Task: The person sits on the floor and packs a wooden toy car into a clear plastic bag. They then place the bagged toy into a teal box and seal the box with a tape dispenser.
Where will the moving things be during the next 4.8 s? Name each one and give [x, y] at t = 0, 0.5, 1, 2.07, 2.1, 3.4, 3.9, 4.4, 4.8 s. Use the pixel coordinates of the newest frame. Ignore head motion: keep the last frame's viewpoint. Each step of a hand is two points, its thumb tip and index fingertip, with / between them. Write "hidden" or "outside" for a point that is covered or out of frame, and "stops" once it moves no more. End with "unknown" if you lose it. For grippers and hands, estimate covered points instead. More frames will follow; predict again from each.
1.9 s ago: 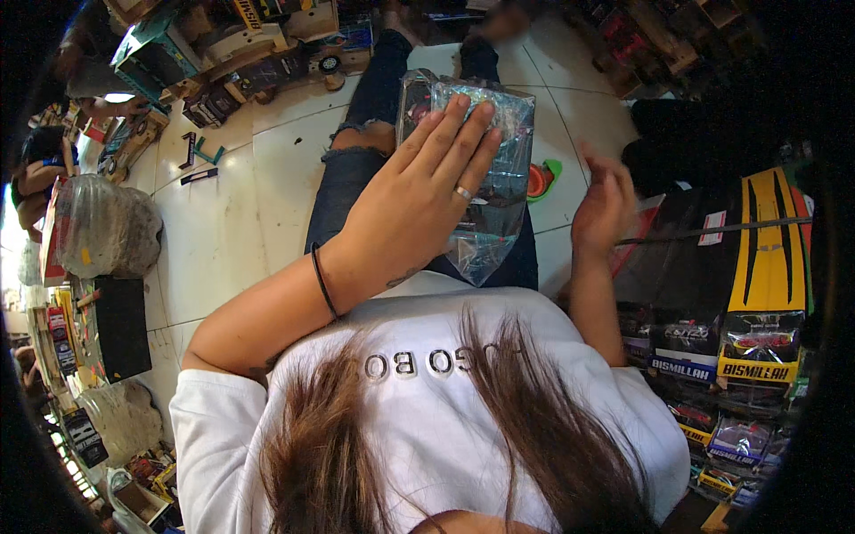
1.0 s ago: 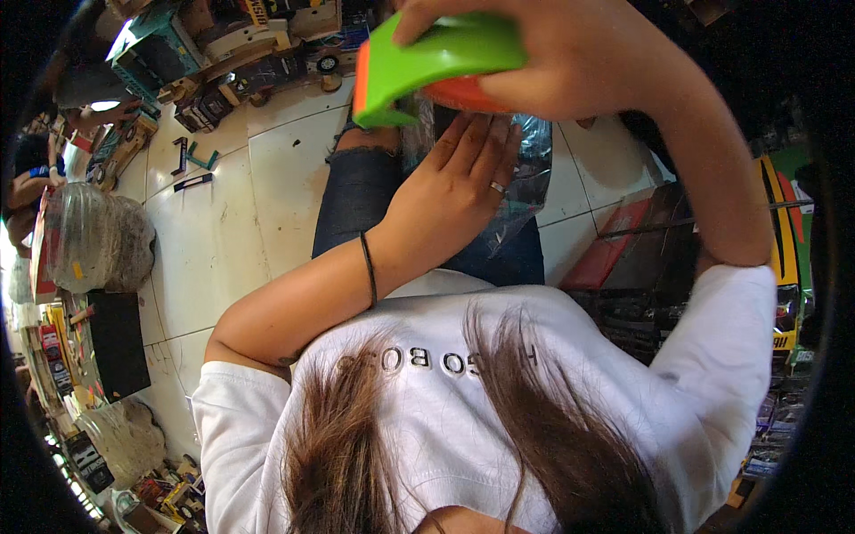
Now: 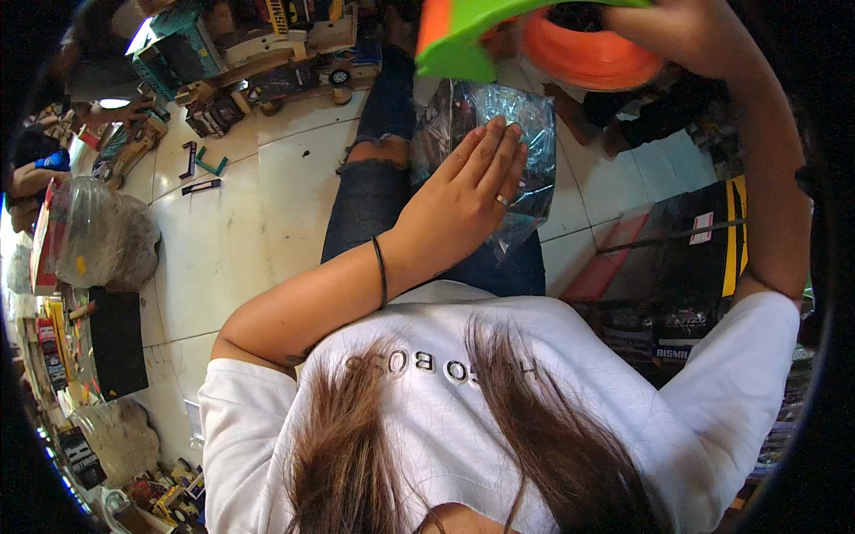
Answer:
teal toy bus in clear plastic wrap: [488, 158] [489, 158] [488, 167] [492, 168] [491, 169] [479, 179] [495, 174] [465, 108] [432, 105]
green and orange tape dispenser: [528, 33] [417, 56] [443, 97] [576, 167] [570, 164] [560, 204] stops
left hand: [492, 199]/[519, 146] [494, 214]/[520, 148] [494, 217]/[522, 147] [475, 209]/[509, 166] [473, 209]/[506, 165] [417, 120]/[416, 135] [451, 155]/[450, 101] [531, 78]/[490, 65] [491, 46]/[471, 49]
right hand: [598, 10]/outside [447, 58]/[417, 53] [475, 56]/[419, 52] [601, 184]/[570, 163] [596, 182]/[567, 162] [552, 152]/[569, 130] [561, 135]/[523, 102] [556, 178]/[547, 155] [543, 89]/[493, 69]

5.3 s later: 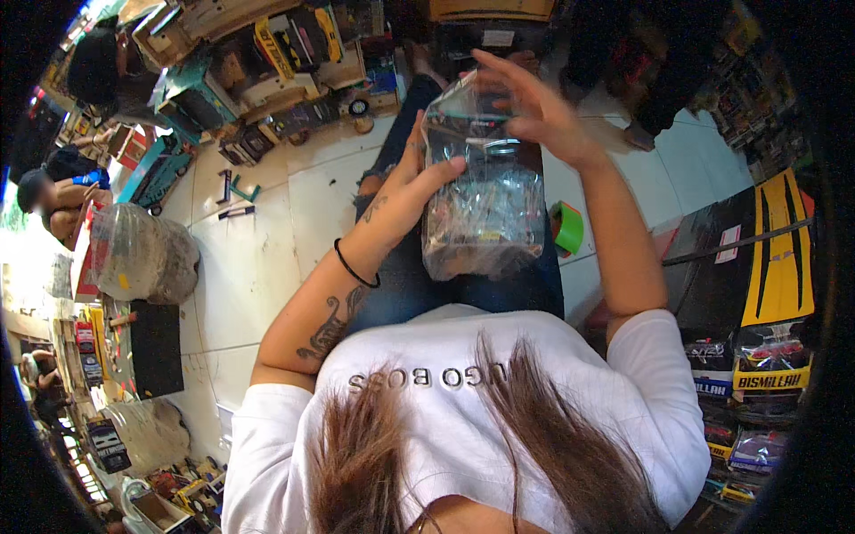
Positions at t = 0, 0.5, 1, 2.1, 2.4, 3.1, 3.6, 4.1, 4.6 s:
teal toy bus in clear plastic wrap: [482, 187] [489, 185] [482, 202] [495, 189] [489, 199] [458, 211] [465, 200] [481, 208] [470, 204]
green and orange tape dispenser: [566, 228] [566, 228] [566, 228] [566, 228] [566, 228] [588, 135] [597, 58] [435, 169] [679, 141]
left hand: [460, 162]/[426, 123] [483, 270]/[507, 176] [478, 267]/[438, 127] [477, 261]/[474, 112] [489, 259]/[483, 130] [517, 256]/[520, 192] [502, 250]/[508, 192] [494, 262]/[505, 196] [473, 248]/[488, 199]
right hand: [504, 103]/[475, 76] [473, 120]/[444, 91] [500, 197]/[482, 141] [493, 137]/[468, 97] [501, 178]/[477, 148] [620, 203]/[612, 204] [626, 90]/[620, 39] [413, 186]/[376, 184] [707, 161]/[670, 107]

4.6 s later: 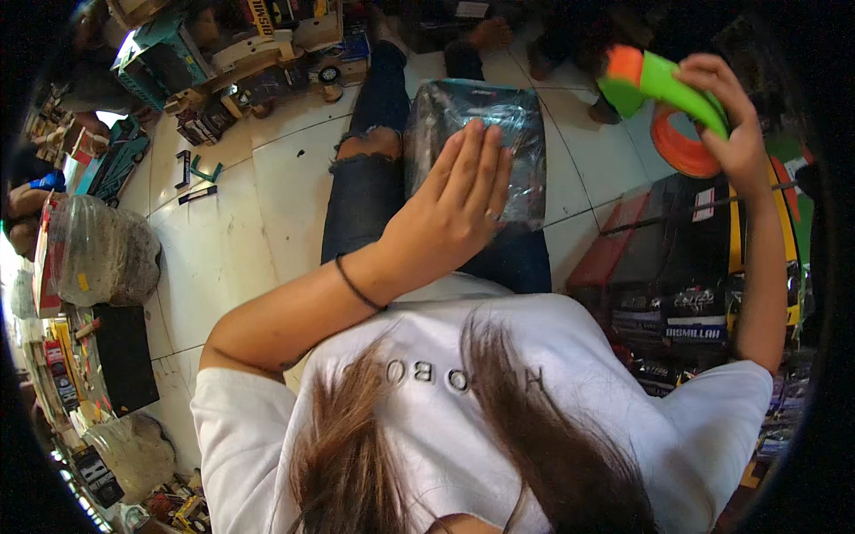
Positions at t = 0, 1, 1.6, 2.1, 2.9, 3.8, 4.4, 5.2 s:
teal toy bus in clear plastic wrap: [478, 154] [480, 167] [468, 162] [479, 165] [502, 164] [505, 131] [370, 188] [409, 188]
green and orange tape dispenser: [671, 104] [450, 116] [586, 134] [605, 166] [541, 183] hidden hidden [551, 186]
left hand: [482, 199]/[498, 148] [493, 204]/[505, 149] [480, 216]/[497, 176] [471, 221]/[494, 177] [444, 233]/[419, 125] [451, 111]/[397, 46] [467, 247]/[465, 190] [394, 130]/[399, 134]
right hand: [699, 121]/[668, 72] [527, 116]/[454, 116] [647, 155]/[606, 139] [642, 194]/[612, 172] [532, 181]/[544, 162] [555, 71]/[499, 62] [323, 127]/[331, 138] [486, 146]/[475, 135]

